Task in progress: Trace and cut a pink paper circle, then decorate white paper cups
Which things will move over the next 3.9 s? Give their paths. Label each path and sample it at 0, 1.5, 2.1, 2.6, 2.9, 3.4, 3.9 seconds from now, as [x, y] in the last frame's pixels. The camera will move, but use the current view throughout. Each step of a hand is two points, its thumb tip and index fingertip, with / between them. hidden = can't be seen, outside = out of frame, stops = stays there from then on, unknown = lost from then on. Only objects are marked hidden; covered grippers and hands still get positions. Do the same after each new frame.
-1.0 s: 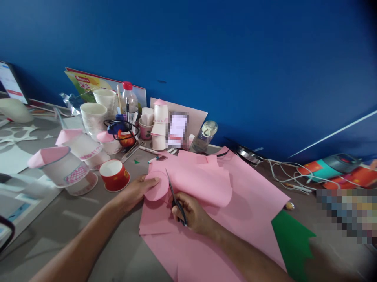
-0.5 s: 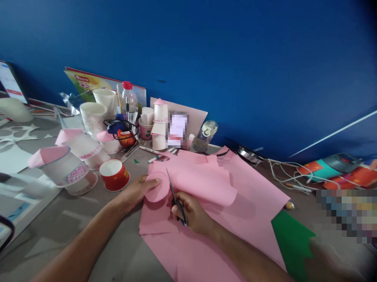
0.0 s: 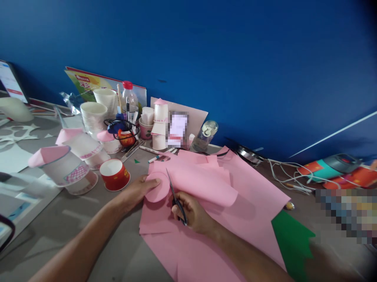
pink paper sheet with cutouts: [201, 183] [185, 156] [184, 154] [178, 154] [179, 154] [175, 156] [174, 157]
left hand: [163, 181]/[163, 184] [163, 183]/[164, 190] [163, 183]/[164, 189] [164, 183]/[164, 188] [165, 185]/[165, 191] stops

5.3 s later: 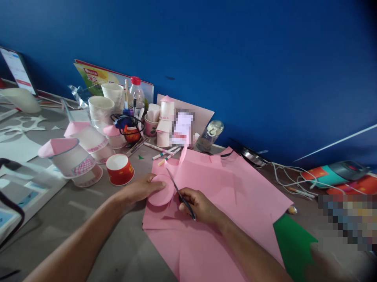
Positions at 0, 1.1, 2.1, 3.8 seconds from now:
right hand: [175, 205]/[176, 202] [173, 198]/[174, 193] stops

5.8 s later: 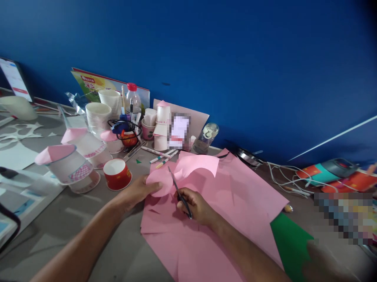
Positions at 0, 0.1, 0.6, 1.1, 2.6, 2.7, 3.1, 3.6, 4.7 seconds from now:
black-handled scissors: [179, 193] [179, 193] [180, 193] [180, 193] [179, 194] [179, 194] [180, 193] [180, 194] [198, 181]
pink paper circle: [160, 183] [160, 182] [161, 184] [161, 184] [160, 187] [160, 187] [160, 186] [160, 186] [167, 174]
pink paper sheet with cutouts: [194, 164] [195, 164] [185, 158] [175, 160] [170, 159] [169, 158] [162, 158] [162, 158] [180, 161]
left hand: [166, 183]/[164, 188] [167, 183]/[165, 188] [168, 185]/[166, 188] [166, 185]/[165, 186] [165, 187]/[162, 186] [164, 187]/[162, 186] [163, 184]/[158, 184] [164, 184]/[160, 183] [159, 174]/[168, 176]
right hand: [174, 205]/[174, 200] [174, 204]/[174, 199] [172, 203]/[175, 200] [173, 203]/[176, 200] [172, 204]/[174, 199] [172, 203]/[174, 199] [177, 202]/[175, 198] [173, 204]/[174, 200] [188, 189]/[191, 168]

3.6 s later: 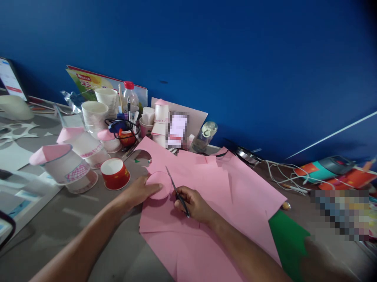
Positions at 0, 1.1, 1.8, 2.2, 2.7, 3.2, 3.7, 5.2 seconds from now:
black-handled scissors: [177, 193] [194, 180] [203, 177] [213, 178] stops
pink paper circle: [158, 186] [165, 173] [171, 175] [174, 178] [176, 183] [175, 180] [184, 171] [188, 171]
pink paper sheet with cutouts: [160, 157] [181, 162] stops
left hand: [162, 184]/[158, 182] [158, 173]/[166, 175] [168, 181]/[164, 176] [175, 186]/[171, 178] [178, 191]/[170, 187] [179, 188]/[168, 185] [174, 183]/[168, 183] [158, 174]/[160, 176]
right hand: [171, 203]/[173, 199] [187, 188]/[189, 167] [190, 177]/[185, 176] [177, 189]/[178, 174] [183, 185]/[180, 171] [182, 185]/[185, 165] [192, 177]/[191, 164] [186, 186]/[181, 189]

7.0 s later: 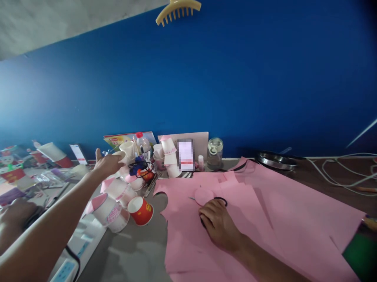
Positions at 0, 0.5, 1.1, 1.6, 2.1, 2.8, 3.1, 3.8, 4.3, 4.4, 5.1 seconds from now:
white paper cup: [126, 153] [125, 153] [160, 168] [200, 210] [195, 210] [174, 197] [175, 197] [182, 205] [182, 209] stops
left hand: [125, 162]/[123, 161] [123, 157]/[122, 153] [141, 160]/[144, 161] [197, 204]/[199, 202] [206, 223]/[200, 197] [172, 191]/[173, 196] [172, 190]/[174, 197] [185, 199]/[185, 199] [188, 204]/[189, 198] stops
right hand: [204, 212]/[200, 218] [203, 213]/[200, 218] [207, 211]/[202, 203] [206, 221]/[205, 197] [204, 220]/[201, 205] [210, 207]/[206, 201] [215, 203]/[209, 194] [213, 203]/[208, 196] [207, 196]/[204, 192] [203, 190]/[199, 187] [186, 184]/[182, 178]

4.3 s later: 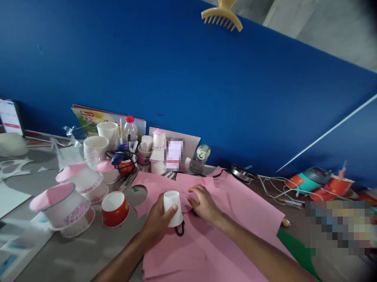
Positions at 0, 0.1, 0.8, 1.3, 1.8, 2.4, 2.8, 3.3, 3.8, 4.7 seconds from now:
pair of white markers: [170, 175] [170, 175] [175, 174] [180, 173] [187, 187] [193, 184] [190, 191] [184, 198] [187, 197] [193, 190]
yellow marker cap: hidden hidden hidden hidden [175, 182] [183, 175] [176, 186] [169, 194] [158, 188] hidden
left hand: [176, 203]/[175, 197] [177, 204]/[175, 196] [176, 204]/[174, 196] [175, 203]/[174, 195] [175, 204]/[173, 195] [176, 206]/[168, 190] [170, 202]/[167, 190] [170, 194]/[168, 191] [161, 185]/[156, 194] [170, 192]/[171, 193]
right hand: [190, 197]/[187, 193] [186, 191]/[184, 187] [168, 183]/[164, 176] [179, 174]/[176, 173] [193, 193]/[195, 200] [198, 191]/[195, 193] [196, 197]/[192, 197] [192, 204]/[186, 204] [194, 202]/[189, 202] [200, 195]/[193, 197]

